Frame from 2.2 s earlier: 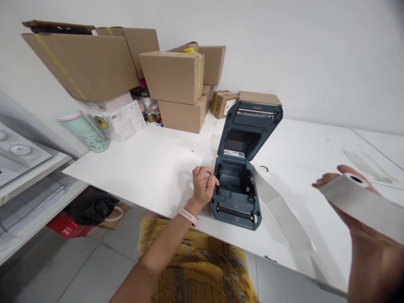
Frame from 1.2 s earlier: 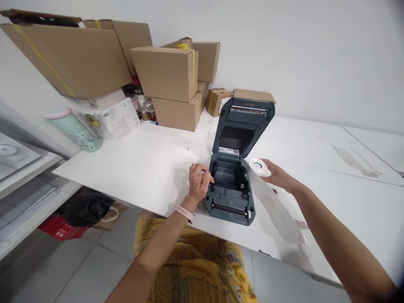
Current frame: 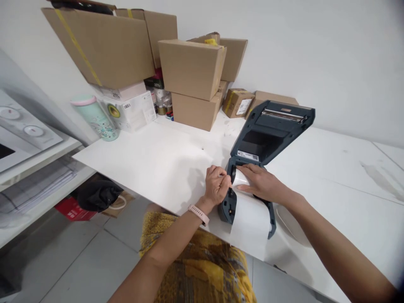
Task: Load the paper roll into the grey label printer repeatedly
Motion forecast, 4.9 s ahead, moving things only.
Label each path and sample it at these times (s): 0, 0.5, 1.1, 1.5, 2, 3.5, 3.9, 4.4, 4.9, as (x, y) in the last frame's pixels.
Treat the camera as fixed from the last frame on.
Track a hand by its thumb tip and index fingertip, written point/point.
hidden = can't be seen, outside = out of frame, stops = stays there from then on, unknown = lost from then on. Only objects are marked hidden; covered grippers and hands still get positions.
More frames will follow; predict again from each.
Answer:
grey label printer: (252, 168) (253, 168) (253, 168) (255, 170) (258, 172) (255, 191) (257, 190) (256, 195) (259, 193)
left hand: (227, 174)/(230, 189) (228, 175)/(231, 189) (228, 176)/(232, 188) (236, 232)/(244, 225) (232, 237)/(244, 229) (246, 206)/(228, 180) (239, 215)/(222, 187) (250, 246)/(245, 254) (224, 225)/(223, 234)
right hand: (239, 186)/(236, 169) (239, 219)/(238, 196) (237, 218)/(235, 200) (273, 210)/(265, 197) (320, 104)/(295, 108) (266, 212)/(273, 196) (268, 215)/(283, 196) (274, 228)/(263, 208) (272, 215)/(258, 205)

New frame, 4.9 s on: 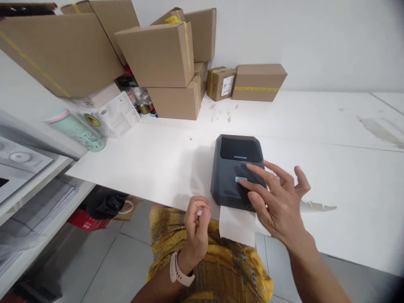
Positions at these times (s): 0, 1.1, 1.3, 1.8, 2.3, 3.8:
grey label printer: (239, 171) (239, 174) (239, 173) (239, 174) (244, 167) (239, 148)
left hand: (211, 209)/(213, 217) (216, 199)/(208, 179) (213, 199)/(207, 179) (209, 197)/(207, 179) (200, 189)/(194, 167) (218, 165)/(216, 154)
right hand: (252, 190)/(240, 183) (259, 200)/(267, 182) (260, 200)/(267, 184) (270, 203)/(268, 182) (285, 197)/(277, 170) (233, 167)/(223, 153)

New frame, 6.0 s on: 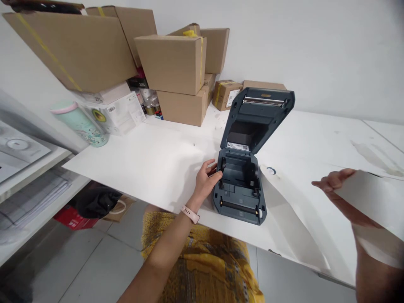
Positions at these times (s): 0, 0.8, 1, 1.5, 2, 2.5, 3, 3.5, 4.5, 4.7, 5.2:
small white paper roll: (357, 185) (238, 178) stops
left hand: (222, 173)/(216, 160) (222, 173)/(218, 162) (222, 174)/(219, 162) (223, 174)/(219, 161) (223, 174)/(219, 161) (225, 174)/(219, 161) (223, 206)/(231, 191) (234, 219)/(244, 200) (247, 207)/(247, 198) (245, 203)/(246, 200) (244, 204)/(247, 203)
right hand: (343, 184)/(313, 168) (230, 180)/(229, 175) (231, 179)/(230, 176) (227, 185)/(227, 176) (223, 195)/(228, 171) (221, 195)/(229, 171) (221, 194)/(228, 171) (244, 195)/(235, 178) (248, 166)/(232, 165) (249, 166)/(231, 161) (249, 166)/(231, 164)

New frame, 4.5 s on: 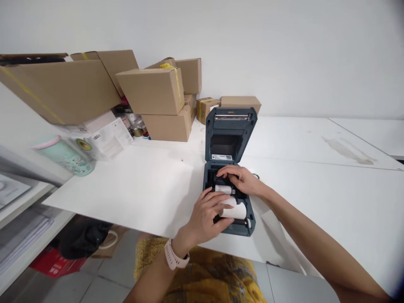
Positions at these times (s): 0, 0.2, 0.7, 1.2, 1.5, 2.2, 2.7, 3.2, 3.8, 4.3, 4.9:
grey label printer: (227, 168) (227, 168) (227, 168) (227, 168) (227, 168) (227, 168) (227, 168) (227, 170) (229, 190) stops
left hand: (234, 219)/(234, 209) (232, 215)/(234, 212) (231, 216)/(234, 215) (225, 217)/(240, 217) (228, 218)/(240, 219) (228, 220)/(238, 222) (224, 227)/(236, 229) (229, 249)/(238, 249) (232, 249)/(235, 249) (226, 233)/(226, 214) (210, 241)/(212, 224)
right hand: (231, 176)/(217, 177) (233, 177)/(216, 173) (233, 176)/(215, 177) (233, 176)/(216, 176) (232, 177)/(215, 176) (228, 177)/(215, 175) (228, 174)/(221, 171) (253, 92)/(235, 112) (248, 227)/(238, 209) (262, 227)/(237, 214) (266, 233)/(238, 215)

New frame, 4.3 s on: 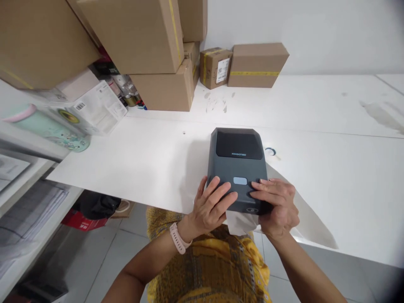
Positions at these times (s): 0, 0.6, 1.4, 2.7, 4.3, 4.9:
grey label printer: (238, 168) (239, 168) (236, 173) (238, 154) (236, 145) (235, 146)
small white paper roll: (231, 166) (231, 166) (231, 166) (231, 166) (393, 164) (284, 180)
left hand: (233, 213)/(235, 195) (216, 223)/(218, 204) (244, 218)/(233, 233) (221, 163)/(212, 142) (210, 166)/(213, 146) (213, 165)/(214, 146)
right hand: (278, 209)/(247, 193) (283, 218)/(249, 195) (268, 208)/(244, 190) (296, 66)/(312, 29) (393, 174)/(367, 148) (291, 182)/(289, 165)

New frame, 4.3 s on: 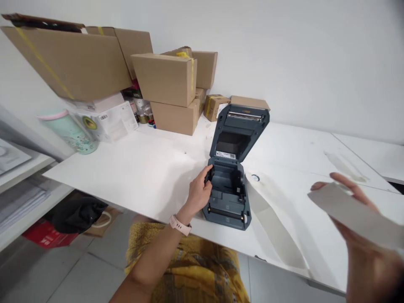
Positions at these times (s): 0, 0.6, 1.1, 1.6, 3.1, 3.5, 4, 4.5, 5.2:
large white label roll: (254, 181) (254, 181) (256, 181) (254, 178) (225, 179) stops
small white paper roll: (335, 195) (267, 204) stops
left hand: (207, 182)/(212, 166) (210, 181)/(212, 165) (208, 182)/(211, 166) (208, 183)/(210, 165) (206, 183)/(208, 165) (206, 183)/(209, 166) (207, 182)/(209, 166) (207, 183)/(210, 169) (242, 75)/(247, 103)
right hand: (333, 202)/(319, 183) (272, 206)/(271, 191) (253, 190)/(249, 173) (252, 190)/(243, 170) (217, 187)/(214, 170) (215, 215)/(210, 194) (207, 218)/(209, 200) (206, 232)/(209, 210) (217, 248)/(216, 229)

